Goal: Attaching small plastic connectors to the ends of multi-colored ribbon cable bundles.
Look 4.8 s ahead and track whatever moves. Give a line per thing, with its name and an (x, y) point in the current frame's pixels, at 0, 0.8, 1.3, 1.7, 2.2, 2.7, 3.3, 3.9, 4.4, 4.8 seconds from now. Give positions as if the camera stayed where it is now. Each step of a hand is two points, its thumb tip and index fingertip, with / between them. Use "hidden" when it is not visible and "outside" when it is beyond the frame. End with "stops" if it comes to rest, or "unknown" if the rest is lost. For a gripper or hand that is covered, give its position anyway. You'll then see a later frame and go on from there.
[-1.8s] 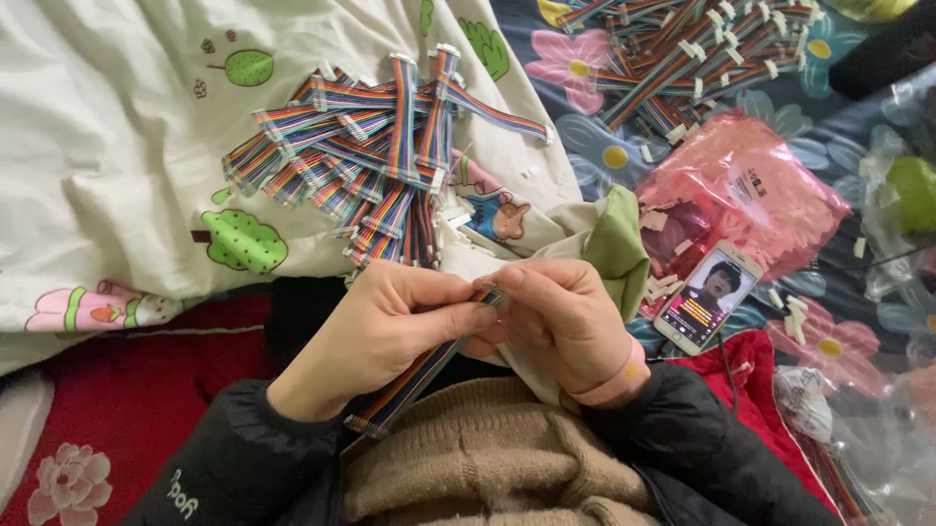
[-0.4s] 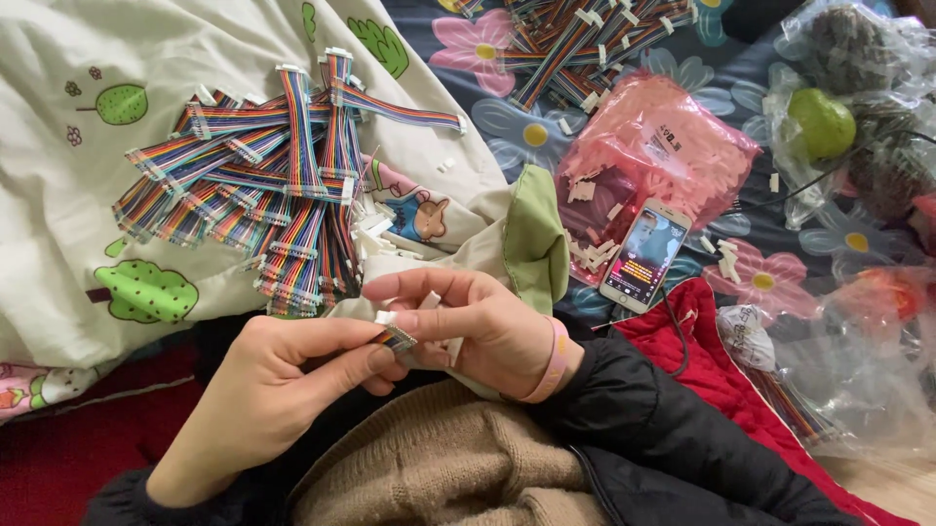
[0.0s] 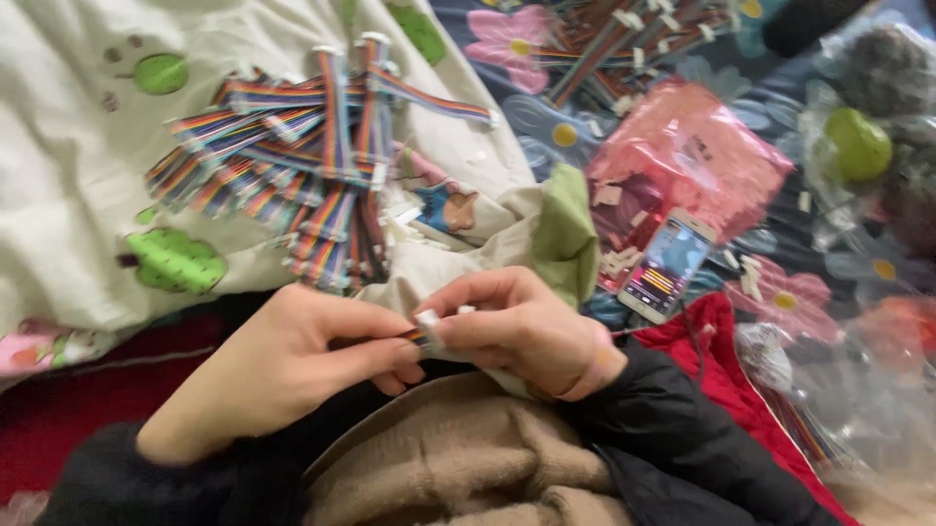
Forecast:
rainbow ribbon cable: (409, 338) (319, 388) (328, 385) (331, 379) (389, 337) (391, 336) (391, 335) (331, 361) (378, 345) (405, 322)
left hand: (414, 353)/(421, 379) (408, 356)/(411, 379) (411, 358)/(409, 383) (411, 355)/(408, 384) (407, 352)/(406, 373) (410, 349)/(408, 370) (411, 346)/(412, 366) (400, 309)/(401, 340) (409, 308)/(412, 341) (413, 334)/(373, 363)
right hand: (435, 327)/(424, 324) (449, 336)/(429, 322) (439, 332)/(422, 323) (433, 331)/(419, 324) (436, 330)/(422, 316) (428, 324)/(421, 316) (423, 334)/(422, 325) (431, 325)/(429, 313) (437, 317)/(432, 309) (439, 314)/(437, 306)

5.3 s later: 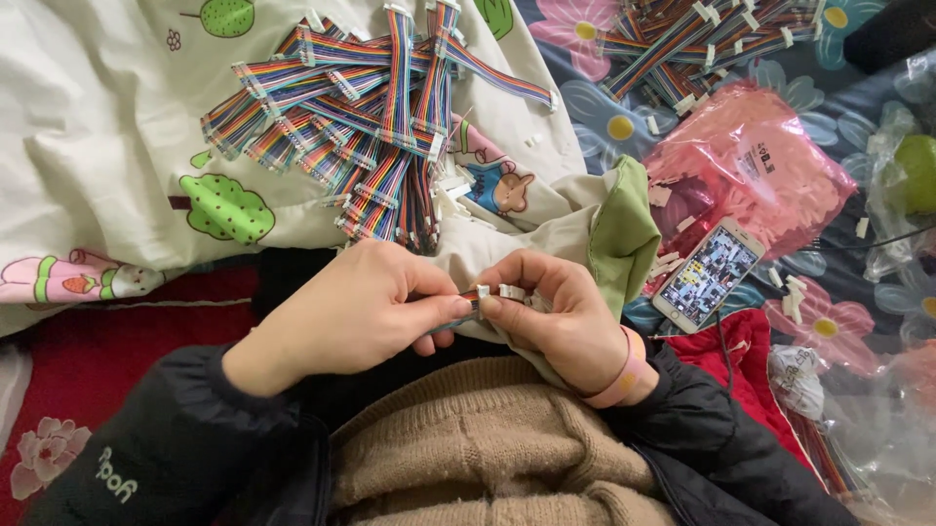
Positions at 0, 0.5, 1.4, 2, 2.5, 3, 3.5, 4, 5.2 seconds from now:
rainbow ribbon cable: (459, 302) (454, 297) (464, 285) (390, 178) (413, 75) (393, 84) stops
small white plastic connector: (483, 294) (491, 284) (498, 269) (424, 172) (466, 69) stops
left hand: (467, 309)/(450, 344) (469, 311)/(441, 328) (478, 299)/(446, 308) (440, 196)/(430, 197) (415, 116)/(423, 61) (492, 229)/(496, 196) (454, 255)/(465, 229) (774, 283)/(752, 274) (687, 273)/(706, 244)
right hand: (481, 303)/(481, 291) (491, 298)/(490, 284) (504, 280)/(499, 269) (732, 296)/(724, 260) (739, 301)/(736, 269) (729, 301)/(726, 269) (728, 303)/(724, 273) (758, 282)/(751, 287) (766, 279)/(751, 284)

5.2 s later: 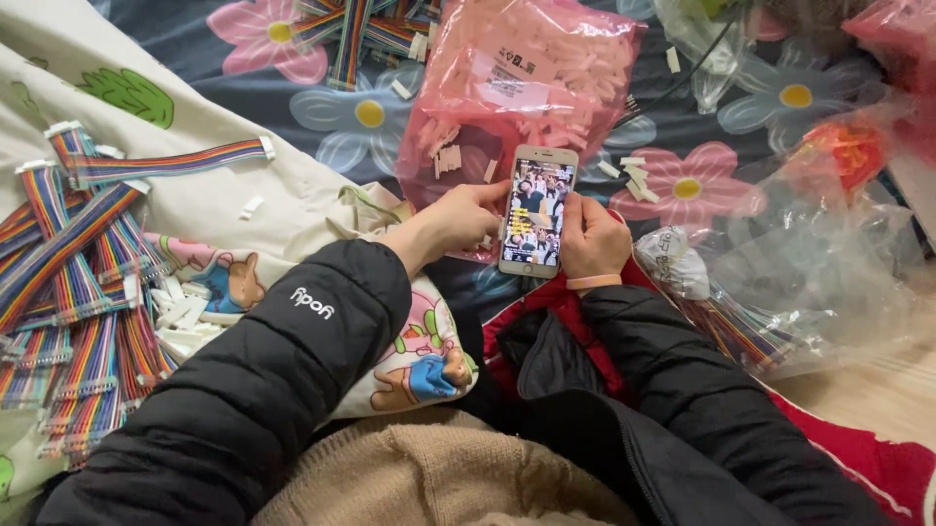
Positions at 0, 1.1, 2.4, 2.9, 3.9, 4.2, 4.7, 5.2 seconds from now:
white smartphone: (537, 212) (535, 215) (521, 226) stops
bunch of rainbow ribbon cables: (44, 285) (44, 285) (44, 285) (9, 299) outside outside outside outside
handful of white plastic connectors: hidden hidden hidden hidden (131, 456) (197, 420) stops
left hand: (503, 230)/(513, 185) (121, 399)/(155, 334) outside outside (70, 402)/(54, 342) outside outside outside
right hand: (574, 195)/(569, 203) (571, 200)/(569, 197) (149, 516)/(162, 479) (171, 492)/(190, 457) (68, 435)/(131, 466) (129, 389)/(146, 418) (118, 390)/(137, 415) (124, 382)/(141, 411)

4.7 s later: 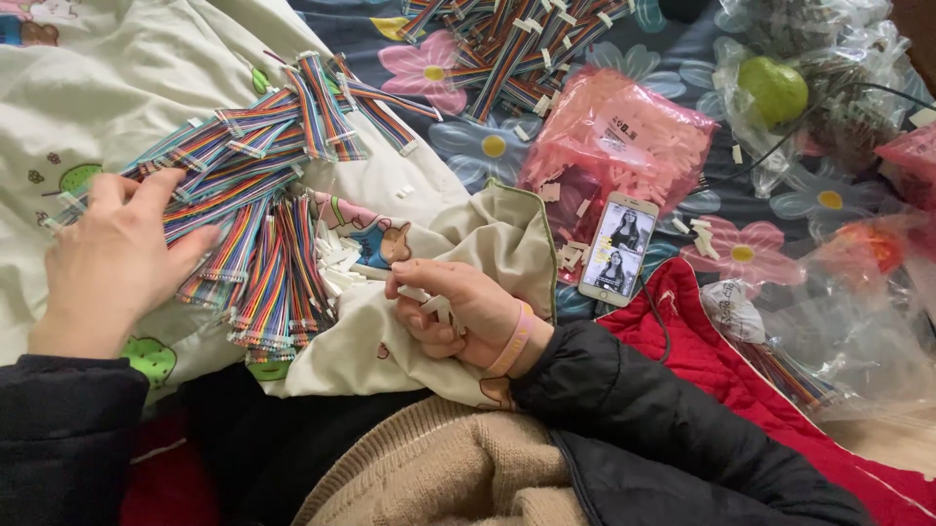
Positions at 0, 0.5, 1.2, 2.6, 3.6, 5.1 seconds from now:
bunch of rainbow ribbon cables: (205, 172) (223, 144) (188, 134) stops
left hand: (214, 238)/(174, 175) (162, 181)/(157, 133) (273, 255)/(230, 252) (90, 181)/(88, 188) (153, 188)/(149, 229) (183, 214)/(111, 206)

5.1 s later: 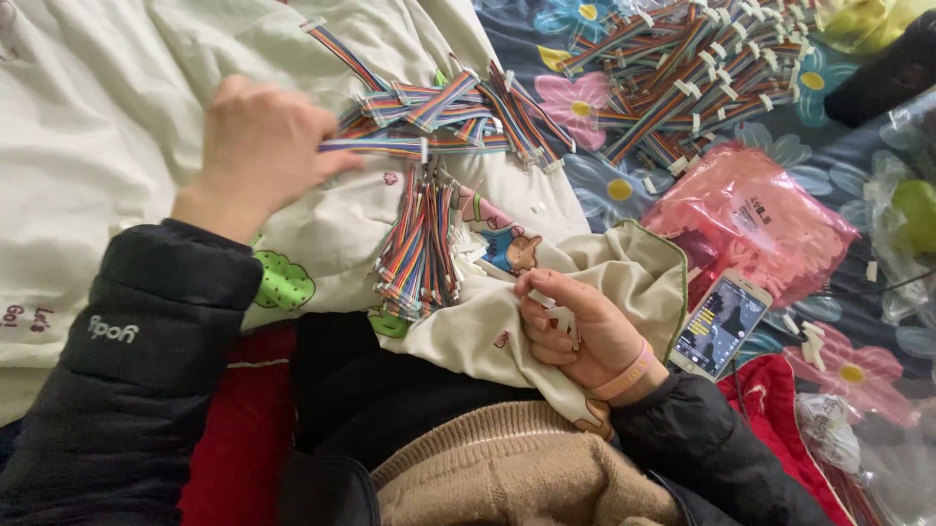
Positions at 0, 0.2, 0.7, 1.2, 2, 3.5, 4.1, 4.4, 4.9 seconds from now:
rainbow ribbon cable: (373, 146) (414, 127) (408, 108) (442, 145) (477, 140) (476, 246) (426, 253) (418, 259) (427, 251)
left hand: (369, 172)/(318, 148) (382, 135)/(364, 124) (375, 102)/(366, 105) (398, 152)/(405, 144) (445, 130)/(431, 134) (445, 328)/(479, 311) (452, 319)/(475, 309) (454, 309)/(477, 303) (441, 308)/(474, 278)
right hand: (534, 279)/(520, 295) (532, 278)/(518, 294) (532, 284)/(518, 296) (461, 162)/(447, 165) (453, 192)/(443, 223) (447, 345)/(468, 383) (455, 357)/(442, 374) (459, 347)/(481, 378) (460, 343)/(462, 365)

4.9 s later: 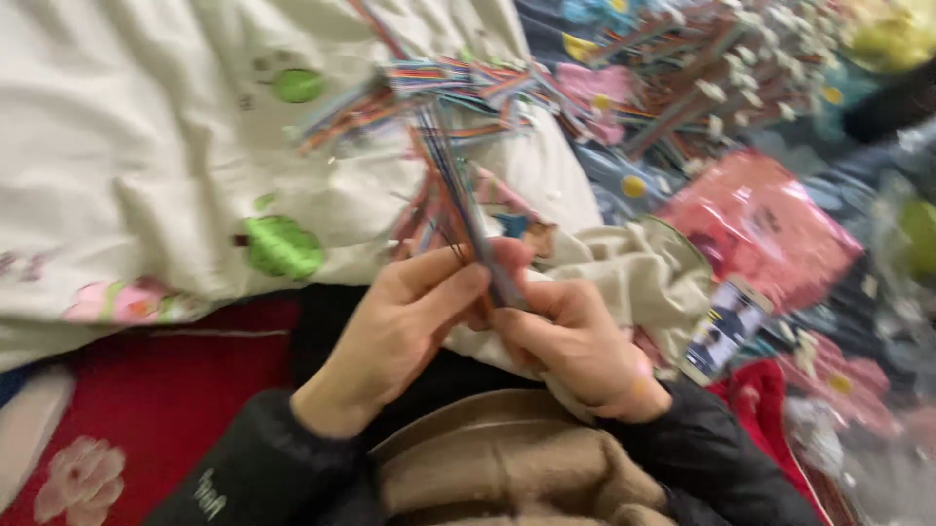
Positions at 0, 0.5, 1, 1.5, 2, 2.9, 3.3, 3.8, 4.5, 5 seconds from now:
rainbow ribbon cable: (468, 219) (431, 234) (458, 313) (495, 351) (537, 283) (531, 271) (526, 277) (503, 286) (513, 291) (510, 308)
left hand: (484, 277)/(516, 250) (414, 200)/(436, 191) (503, 273)/(518, 271) (526, 307)/(538, 319) (540, 303)/(553, 285) (525, 287)/(528, 276) (532, 293)/(541, 290) (524, 296)/(531, 295) (523, 304)/(525, 320) (511, 323)/(516, 331)
right hand: (492, 316)/(492, 338) (491, 337)/(499, 361) (542, 258)/(500, 256) (558, 276)/(524, 280) (570, 267)/(547, 272) (556, 270)/(533, 278) (551, 276)/(531, 287) (550, 277)/(533, 288) (575, 294)/(516, 272) (550, 289)/(509, 260)

